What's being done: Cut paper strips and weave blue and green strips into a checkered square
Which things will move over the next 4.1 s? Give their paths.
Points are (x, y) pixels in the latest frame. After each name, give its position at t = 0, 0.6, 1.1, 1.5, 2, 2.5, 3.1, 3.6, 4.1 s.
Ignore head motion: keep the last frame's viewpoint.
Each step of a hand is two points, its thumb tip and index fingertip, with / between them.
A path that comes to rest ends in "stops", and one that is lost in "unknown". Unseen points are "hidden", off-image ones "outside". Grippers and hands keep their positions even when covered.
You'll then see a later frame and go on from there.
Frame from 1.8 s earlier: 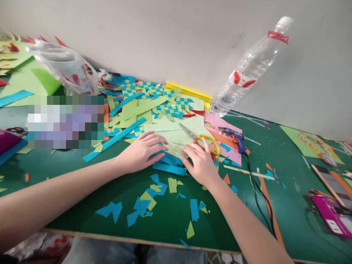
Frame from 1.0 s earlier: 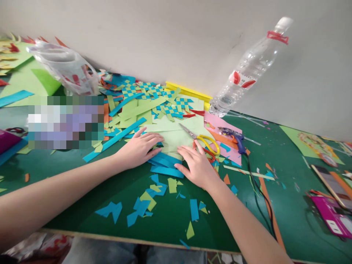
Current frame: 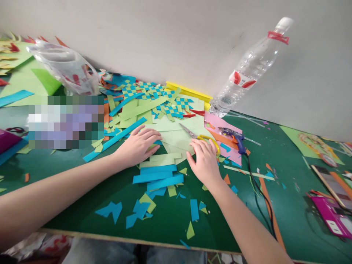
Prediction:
long light green paper piece: (174, 139) (174, 139) (174, 139) (173, 137) (172, 123) (182, 165) (178, 143) (171, 136) (164, 140)
left hand: (160, 146)/(163, 141) (152, 137)/(155, 133) (152, 138)/(154, 131) (152, 135)/(151, 137) (141, 120)/(141, 120) (157, 143)/(160, 143) (150, 135)/(152, 133) (142, 126)/(147, 121) (159, 154)/(166, 139)
right hand: (190, 152)/(188, 146) (196, 150)/(201, 140) (196, 149)/(201, 139) (197, 147)/(203, 137) (197, 148)/(200, 138) (185, 158)/(181, 152) (210, 143)/(192, 145) (196, 143)/(194, 143) (192, 146)/(189, 148)

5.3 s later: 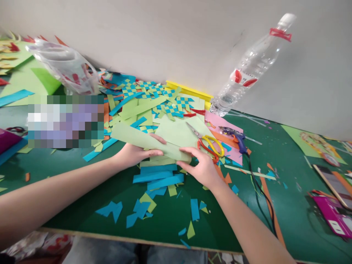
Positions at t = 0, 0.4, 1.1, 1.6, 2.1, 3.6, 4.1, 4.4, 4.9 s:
long light green paper piece: (151, 143) (150, 145) (144, 139) (145, 140) (149, 134) (144, 140) (143, 140) (142, 140) (139, 143)
left hand: (163, 152)/(162, 144) (164, 154)/(162, 150) (162, 145)/(159, 144) (160, 141)/(155, 144) (158, 138)/(159, 147) (165, 151)/(164, 150) (165, 149)/(162, 153) (166, 148)/(161, 155) (168, 157)/(168, 149)
right hand: (179, 163)/(179, 150) (179, 161)/(176, 159) (177, 165)/(177, 156) (175, 169)/(175, 151) (185, 160)/(179, 153) (181, 157)/(179, 157) (183, 155)/(180, 157) (184, 157)/(181, 158) (182, 160)/(179, 160)

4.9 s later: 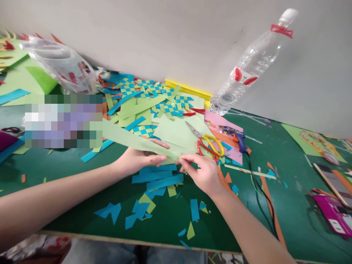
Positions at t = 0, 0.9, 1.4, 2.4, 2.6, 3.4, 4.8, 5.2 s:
long light green paper piece: (137, 143) (128, 148) (130, 148) (129, 149) (127, 149) (124, 152) (142, 142) (163, 138)
left hand: (167, 157)/(167, 149) (170, 164)/(170, 163) (170, 163)/(169, 166) (171, 163)/(167, 167) (172, 164)/(168, 168) (170, 164)/(166, 167) (168, 160)/(165, 162) (156, 135)/(150, 143)
right hand: (182, 160)/(178, 160) (174, 168)/(174, 166) (174, 166)/(174, 169) (176, 165)/(175, 171) (176, 167)/(176, 172) (176, 166)/(174, 171) (177, 168)/(178, 177) (187, 156)/(192, 164)

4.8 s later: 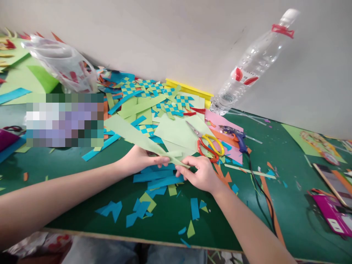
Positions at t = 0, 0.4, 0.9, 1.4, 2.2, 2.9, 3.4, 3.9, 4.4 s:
long light green paper piece: (143, 142) (164, 138) (183, 136) (210, 163) (208, 163) (209, 161) stops
left hand: (169, 159)/(165, 161) (157, 134)/(151, 142) (149, 128)/(147, 132) (172, 165)/(168, 163) (172, 166)/(169, 169) (172, 168)/(171, 161) (173, 165)/(168, 170) stops
right hand: (178, 167)/(179, 176) (187, 155)/(192, 163) (207, 146)/(208, 152) (179, 164)/(180, 155) (176, 165)/(175, 165) (178, 162)/(179, 169) (178, 161)/(180, 168) (179, 161)/(181, 169) (179, 162)/(182, 170)

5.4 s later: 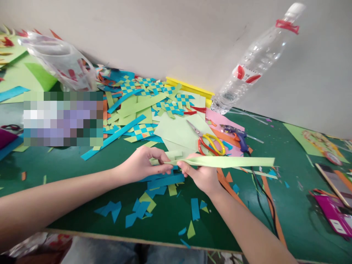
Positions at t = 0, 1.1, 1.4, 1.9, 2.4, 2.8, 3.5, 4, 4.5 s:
long light green paper piece: (213, 161) (206, 160) (200, 152) (201, 152) (206, 152) (201, 150) (201, 148) (203, 148) (196, 147)
right hand: (178, 163)/(184, 171) (175, 165)/(177, 172) (179, 161)/(179, 166) (181, 158)/(181, 165) (181, 159)/(181, 165) (183, 155)/(183, 163) (189, 151)/(189, 159) (188, 152)/(190, 161) (190, 149)/(189, 160)

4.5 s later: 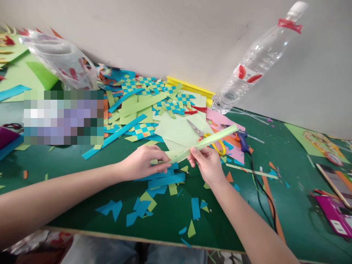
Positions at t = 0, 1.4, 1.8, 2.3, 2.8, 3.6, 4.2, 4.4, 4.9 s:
long light green paper piece: (197, 147) (199, 145) (201, 146) (192, 153) (187, 153) (186, 154) stops
left hand: (170, 165)/(165, 171) (172, 159)/(168, 168) (170, 162)/(168, 165) (175, 171)/(165, 177) (174, 165)/(163, 171) (173, 167)/(161, 171) (173, 168)/(159, 172) stops
right hand: (191, 148)/(190, 159) (199, 143)/(199, 154) (197, 146)/(196, 149) (183, 156)/(184, 160) (188, 150)/(188, 157) (189, 148)/(188, 155) (189, 148)/(189, 157) (192, 145)/(192, 155) (195, 144)/(194, 151)

